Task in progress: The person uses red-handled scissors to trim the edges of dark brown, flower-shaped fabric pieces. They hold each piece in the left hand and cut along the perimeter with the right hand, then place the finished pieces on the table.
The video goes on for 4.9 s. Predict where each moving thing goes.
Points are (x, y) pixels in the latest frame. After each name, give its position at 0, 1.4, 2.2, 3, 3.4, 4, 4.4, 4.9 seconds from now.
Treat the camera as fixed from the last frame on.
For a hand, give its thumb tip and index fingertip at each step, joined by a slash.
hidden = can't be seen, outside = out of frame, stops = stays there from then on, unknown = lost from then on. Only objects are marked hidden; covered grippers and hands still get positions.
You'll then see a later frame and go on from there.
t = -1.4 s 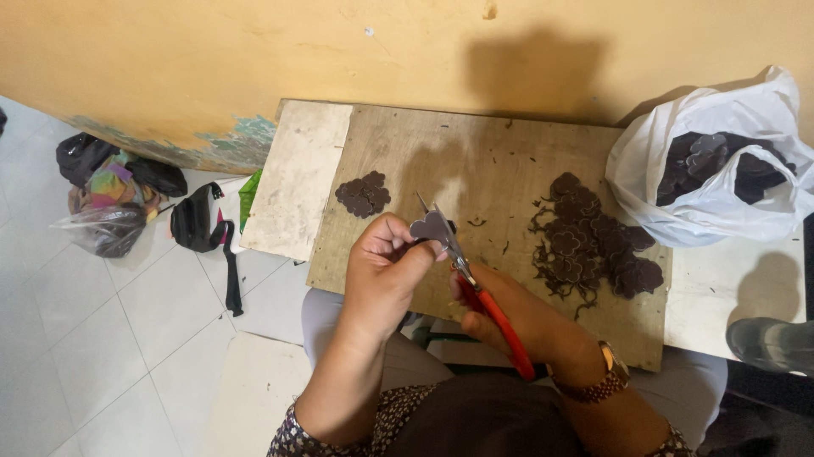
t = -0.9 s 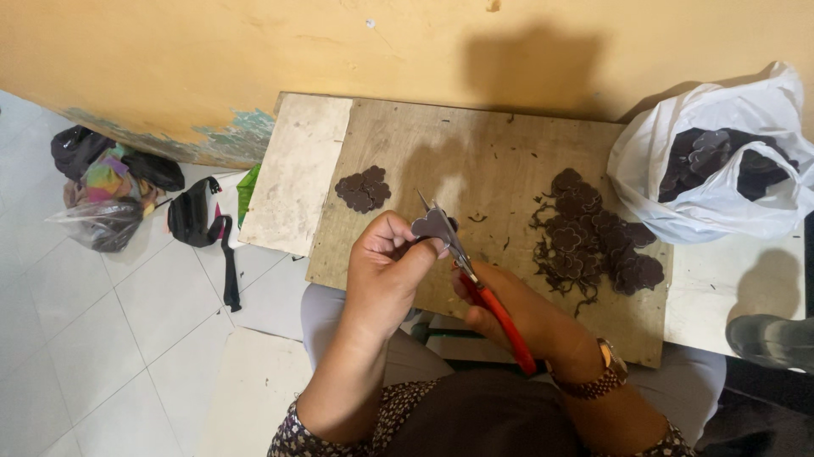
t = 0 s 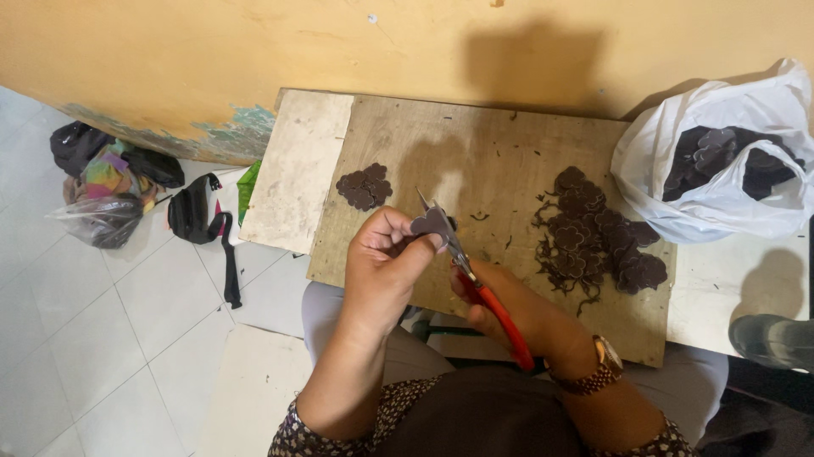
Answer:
red-handled scissors: (472, 278) (472, 273) (540, 224) (529, 225) (529, 238) (543, 217) (540, 222) (474, 267)
dark brown flower-shaped fabric piece: (431, 225) (433, 225) (447, 247) (459, 260) (454, 259) (449, 238) (448, 232) (435, 202)
left hand: (433, 238)/(420, 238) (437, 236)/(428, 229) (447, 253)/(439, 249) (458, 269)/(464, 262) (455, 268)/(460, 258) (446, 264)/(445, 243) (439, 251)/(438, 247) (417, 219)/(416, 212)
right hand: (469, 319)/(462, 295) (466, 311)/(467, 292) (471, 264)/(495, 249) (478, 268)/(493, 251) (476, 274)/(493, 257) (475, 245)/(502, 237) (468, 246)/(481, 248) (441, 311)/(441, 291)

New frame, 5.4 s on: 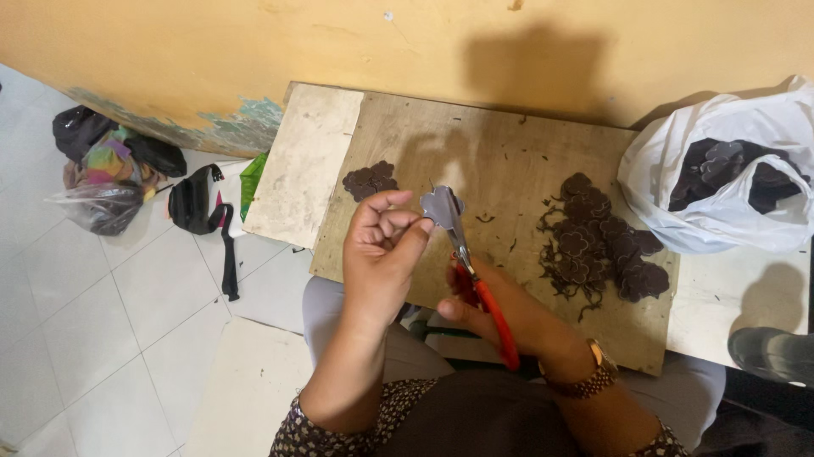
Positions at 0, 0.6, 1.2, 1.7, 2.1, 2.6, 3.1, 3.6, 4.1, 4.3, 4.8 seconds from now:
red-handled scissors: (473, 275) (466, 277) (464, 278) (462, 277) (462, 276) (461, 275) (518, 248) (517, 230) (500, 248) (506, 244) (524, 241)
dark brown flower-shaped fabric piece: (441, 207) (449, 219) (449, 222) (448, 221) (448, 221) (449, 219) (430, 209) (444, 237) (439, 252) (443, 248) (410, 215)
left hand: (424, 223)/(409, 196) (429, 236)/(410, 202) (432, 241)/(414, 218) (430, 239)/(413, 222) (432, 237)/(413, 226) (432, 236)/(412, 227) (418, 232)/(400, 225) (433, 250)/(417, 228) (431, 259)/(428, 243) (432, 258)/(428, 244) (408, 229)/(398, 220)
right hand: (442, 309)/(449, 286) (441, 315)/(448, 291) (442, 317)/(452, 301) (448, 317)/(452, 299) (454, 316)/(452, 300) (453, 316)/(450, 297) (451, 276)/(476, 263) (450, 257)/(475, 244) (454, 286)/(461, 262) (464, 278)/(463, 252) (493, 257)/(511, 258)

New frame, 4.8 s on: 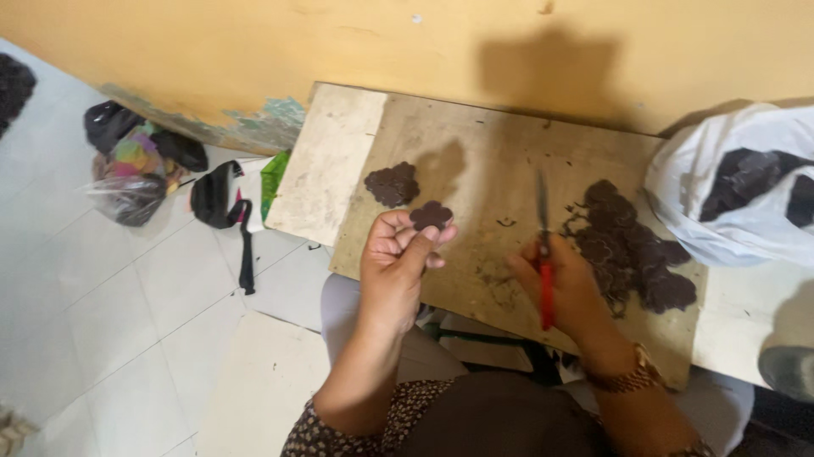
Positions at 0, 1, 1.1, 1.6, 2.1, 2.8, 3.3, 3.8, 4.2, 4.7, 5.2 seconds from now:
red-handled scissors: (544, 248) (700, 323) (697, 322) (692, 323) (676, 326) (675, 325) (650, 186) (602, 219) (600, 229) (609, 224) (621, 217)
dark brown fabric piece with flower outline: hidden hidden hidden hidden (585, 214) (579, 216) (530, 188) (517, 197) (505, 206) (490, 209) (503, 213)
left hand: (428, 231)/(418, 221) (423, 208)/(373, 180) (434, 203)/(391, 168) (493, 229)/(458, 189) (595, 216)/(597, 192) (589, 207)/(576, 196) (505, 194)/(504, 163) (499, 219)/(498, 182) (494, 221)/(506, 179) (473, 215)/(496, 173) (407, 175)/(463, 219)
right hand: (512, 262)/(530, 264) (666, 304)/(654, 321) (666, 308)/(652, 324) (658, 307)/(645, 321) (632, 309)/(627, 320) (633, 301)/(626, 320) (577, 201)/(593, 203) (529, 211)/(557, 213) (537, 238)/(552, 234) (522, 234)/(553, 228) (529, 221)/(563, 223)

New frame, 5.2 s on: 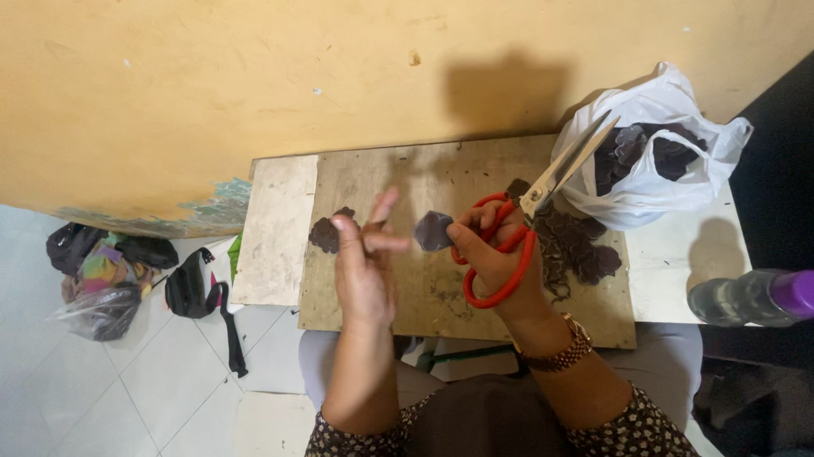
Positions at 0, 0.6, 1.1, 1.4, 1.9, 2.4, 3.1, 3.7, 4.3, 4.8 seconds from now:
red-handled scissors: (529, 208) (509, 238) (515, 217) (528, 218) (490, 233) (443, 276) (441, 270) (444, 269) stops
dark brown fabric piece with flower outline: (434, 231) (433, 226) (426, 239) (433, 235) (406, 219) stops
left hand: (337, 220)/(398, 246) (437, 233)/(431, 195) (411, 247)/(423, 200) (336, 240)/(357, 185) (404, 227)/(406, 213) (399, 227)/(399, 221) (406, 227)/(403, 228) (406, 228)/(405, 231) (404, 227)/(402, 228) (406, 227)/(401, 225)
right hand: (456, 232)/(486, 226) (453, 243)/(472, 244) (453, 246)/(479, 239) (458, 241)/(484, 235) (443, 259)/(462, 248) (417, 308)/(422, 291) (426, 290)/(426, 291) (429, 285)/(430, 291) (435, 282)/(435, 289) (438, 280)/(437, 292)

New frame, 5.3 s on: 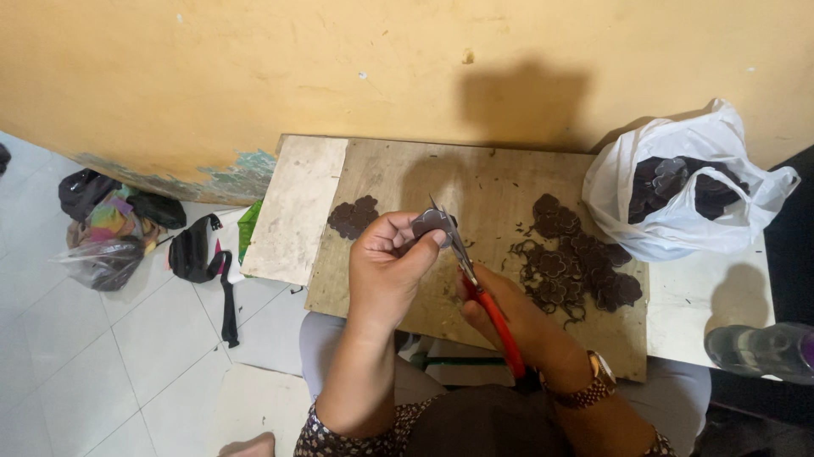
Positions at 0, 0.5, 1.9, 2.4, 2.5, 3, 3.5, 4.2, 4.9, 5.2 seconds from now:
dark brown fabric piece with flower outline: (432, 228) (435, 228) (431, 241) (433, 243) (436, 245) (439, 244) (443, 246) (436, 251) (445, 253) (445, 253)
left hand: (436, 235)/(431, 221) (440, 234)/(436, 220) (430, 248)/(413, 216) (433, 249)/(415, 220) (438, 253)/(418, 223) (440, 252)/(421, 226) (442, 254)/(429, 240) (435, 253)/(427, 252) (446, 259)/(437, 256) (444, 253)/(437, 252)
right hand: (460, 308)/(464, 300) (463, 305)/(465, 299) (460, 316)/(470, 311) (458, 321)/(461, 306) (460, 325)/(458, 306) (466, 318)/(465, 306) (471, 321)/(456, 295) stops

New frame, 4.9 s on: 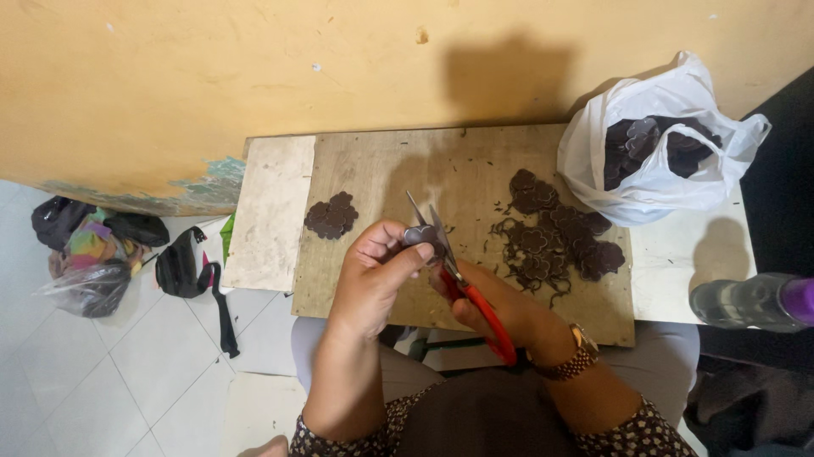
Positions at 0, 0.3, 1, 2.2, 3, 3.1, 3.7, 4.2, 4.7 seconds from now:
red-handled scissors: (458, 279) (459, 279) (458, 280) (453, 273) (457, 272) (459, 271) (481, 263) (531, 257) (559, 249)
dark brown fabric piece with flower outline: (424, 242) (423, 242) (428, 245) (423, 242) (419, 238) (420, 237) (437, 227) (503, 209) (524, 200)
left hand: (425, 249)/(416, 247) (422, 243)/(415, 242) (426, 248)/(419, 245) (418, 243)/(416, 240) (415, 237)/(417, 237) (417, 234)/(419, 235) (442, 225)/(445, 223) (508, 210)/(514, 207) (533, 202)/(533, 206)
right hand: (457, 309)/(436, 289) (457, 312)/(438, 284) (454, 311)/(430, 281) (443, 293)/(445, 289) (448, 289)/(449, 292) (449, 288)/(452, 293) (474, 277)/(469, 288) (532, 272)/(502, 277) (555, 271)/(527, 267)

